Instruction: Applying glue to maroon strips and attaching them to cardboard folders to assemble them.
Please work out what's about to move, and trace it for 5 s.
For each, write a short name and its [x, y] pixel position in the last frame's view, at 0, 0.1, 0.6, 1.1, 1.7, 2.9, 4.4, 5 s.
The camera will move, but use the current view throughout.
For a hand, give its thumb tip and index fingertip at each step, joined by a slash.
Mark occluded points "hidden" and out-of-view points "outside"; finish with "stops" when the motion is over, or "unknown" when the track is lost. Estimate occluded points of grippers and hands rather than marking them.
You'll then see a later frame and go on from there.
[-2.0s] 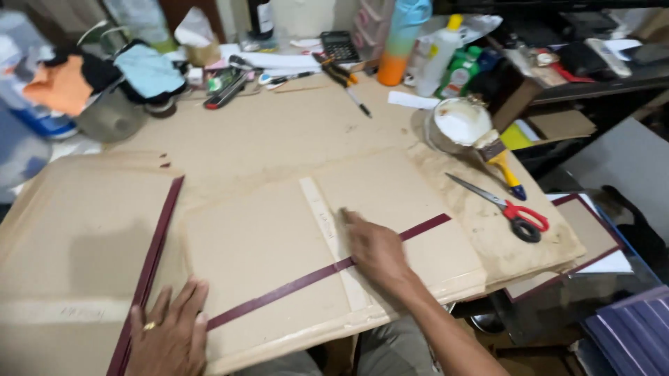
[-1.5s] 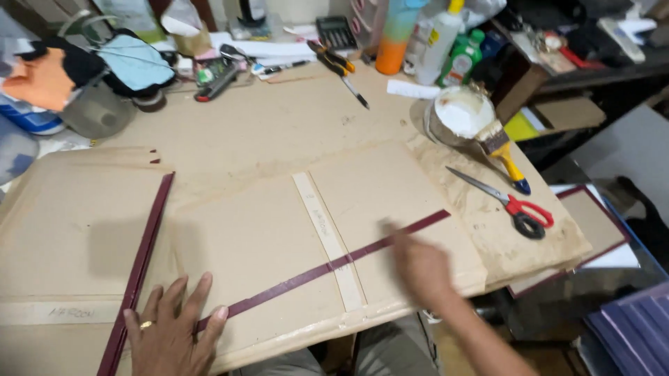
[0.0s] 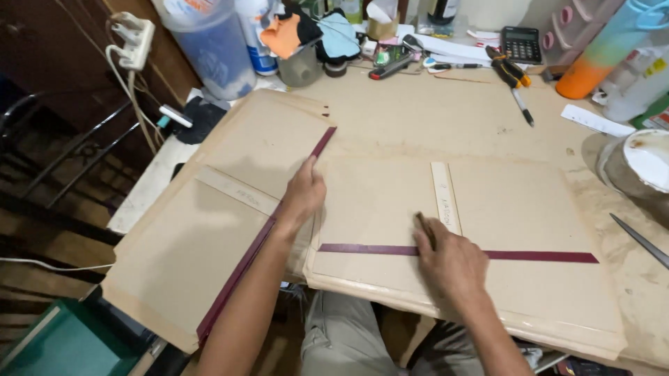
cardboard folder with maroon strip: [445, 207] [444, 209] [405, 189] [228, 176] [233, 186] stops
cardboard folder with maroon strip: [418, 280] [418, 280] [418, 280] [418, 280] [452, 248] [492, 211] [454, 202] [452, 201]
small wooden folding tool: [423, 225] [426, 230] [443, 241] [523, 232] [508, 211] outside [566, 269] [554, 241]
left hand: [318, 174]/[313, 158] [324, 169]/[313, 156] [261, 175]/[258, 162] [166, 237]/[142, 227] [398, 191]/[398, 184] [414, 172]/[421, 156] [508, 242]/[509, 226] [475, 245]/[490, 207]
right hand: [408, 243]/[415, 229] [416, 241]/[426, 232] [445, 251]/[433, 245] [511, 248]/[515, 226] [500, 238]/[510, 191] [661, 231]/outside [555, 299]/[553, 291] [559, 255]/[548, 248]

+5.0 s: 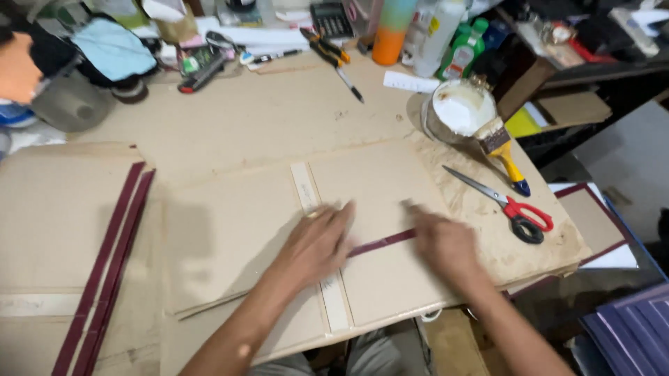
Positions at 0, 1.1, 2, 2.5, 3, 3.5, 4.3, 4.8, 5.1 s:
small wooden folding tool: [411, 210] [358, 226] [313, 236] [258, 283] [224, 303] [216, 304] [333, 253] [338, 246] [333, 229]
left hand: [347, 246]/[347, 202] [303, 234]/[314, 196] [250, 263]/[245, 241] [198, 314]/[189, 263] [175, 313]/[188, 270] [181, 312]/[187, 269] [196, 308]/[195, 268] [202, 312]/[195, 272] [195, 312]/[193, 276]
right hand: [417, 222]/[409, 216] [351, 251]/[356, 248] [314, 255]/[312, 243] [273, 300]/[256, 271] [247, 319]/[226, 289] [236, 312]/[220, 283] [333, 265]/[335, 250] [340, 261]/[343, 251] [339, 246]/[339, 232]

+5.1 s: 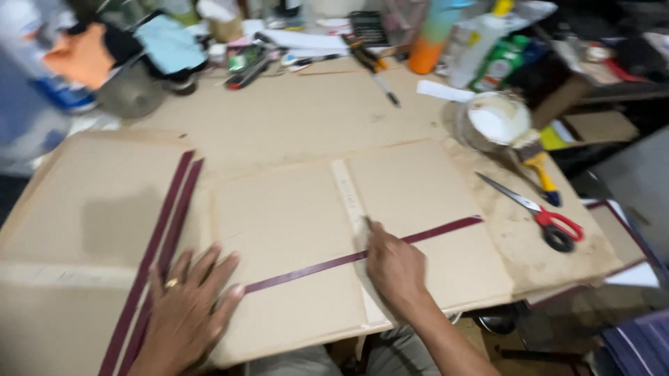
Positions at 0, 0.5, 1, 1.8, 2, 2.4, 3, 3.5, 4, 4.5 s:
cardboard folder with maroon strip: [351, 206] [351, 206] [351, 206] [351, 206] [357, 205] [355, 209] [83, 287] [91, 311] stops
cardboard folder with maroon strip: [368, 289] [368, 289] [368, 289] [368, 289] [368, 289] [368, 289] [368, 289] [368, 289] [366, 257] [359, 228]
small wooden folding tool: [369, 225] [398, 233] [482, 212] [403, 223] [404, 220] [406, 220] [403, 193] [397, 182] [400, 201] [408, 156]
left hand: [238, 293]/[236, 259] [237, 287]/[231, 254] [236, 283]/[229, 251] [212, 184]/[204, 163] [223, 170]/[218, 178] [228, 166]/[215, 163] outside [264, 290]/[248, 238] [291, 220]/[285, 215] [266, 197]/[277, 168]
right hand: [376, 241]/[374, 227] [413, 240]/[406, 232] [486, 219]/[482, 220] [406, 233]/[406, 228] [408, 231]/[410, 233] [406, 231]/[406, 225] [403, 214]/[404, 192] [397, 212]/[394, 188] [399, 230]/[392, 189] [414, 180]/[418, 172]

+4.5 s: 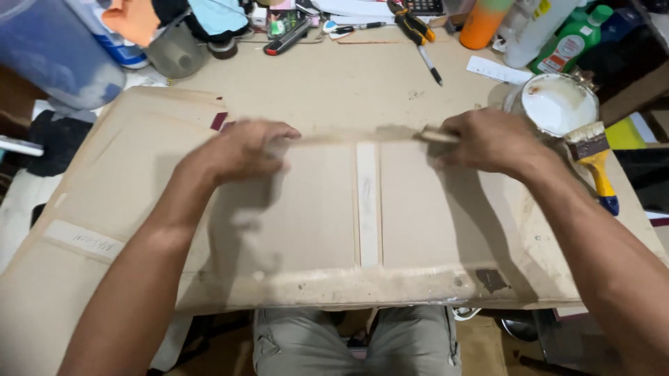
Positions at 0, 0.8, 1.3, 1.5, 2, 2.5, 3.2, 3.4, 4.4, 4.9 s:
cardboard folder with maroon strip: [367, 205] [374, 202] [371, 187] [370, 183] [370, 182] [373, 184] [363, 182] [361, 186] [376, 178] [372, 183]
small wooden folding tool: [438, 136] [606, 156] [462, 259] [466, 209] [482, 209] [524, 198] [452, 214] [462, 199] [365, 226] [356, 227]
left hand: [283, 162]/[297, 134] [313, 213]/[326, 154] [421, 230]/[420, 200] [416, 227]/[420, 202] [411, 221]/[417, 200] [425, 232]/[414, 194] [382, 207]/[412, 177] [384, 229]/[386, 186] [337, 209]/[348, 187] [304, 231]/[307, 204]
right hand: [441, 162]/[448, 154] [552, 156]/[579, 141] [474, 280]/[465, 247] [471, 220]/[461, 204] [494, 235]/[478, 209] [523, 214]/[516, 205] [455, 227]/[453, 209] [461, 216]/[461, 199] [368, 250]/[366, 236] [365, 245]/[352, 222]

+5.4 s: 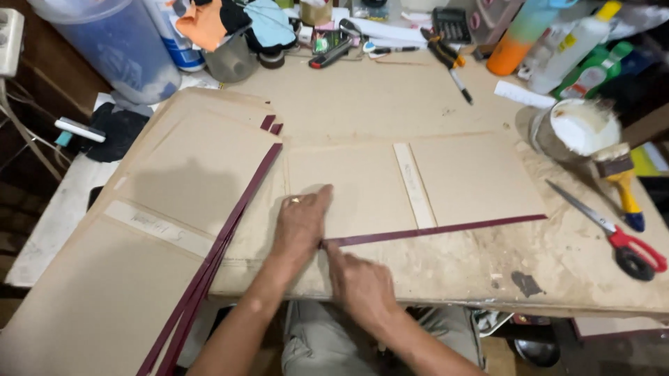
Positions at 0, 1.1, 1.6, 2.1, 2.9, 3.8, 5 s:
cardboard folder with maroon strip: [414, 186] [418, 191] [418, 191] [418, 191] [418, 191] [418, 191] [425, 197]
small wooden folding tool: [326, 245] [327, 234] [419, 234] [442, 240] [505, 226] [477, 228] [469, 219]
left hand: [317, 212]/[328, 193] [300, 247]/[297, 213] [323, 252]/[328, 212] [416, 264]/[423, 233] [442, 262]/[442, 232] [438, 269]/[434, 232] [321, 182]/[317, 183]
right hand: [344, 273]/[335, 238] [332, 252]/[327, 227] [423, 246]/[426, 234] [443, 252]/[445, 235] [506, 238]/[506, 224] [479, 240]/[481, 224] [474, 227]/[468, 218]

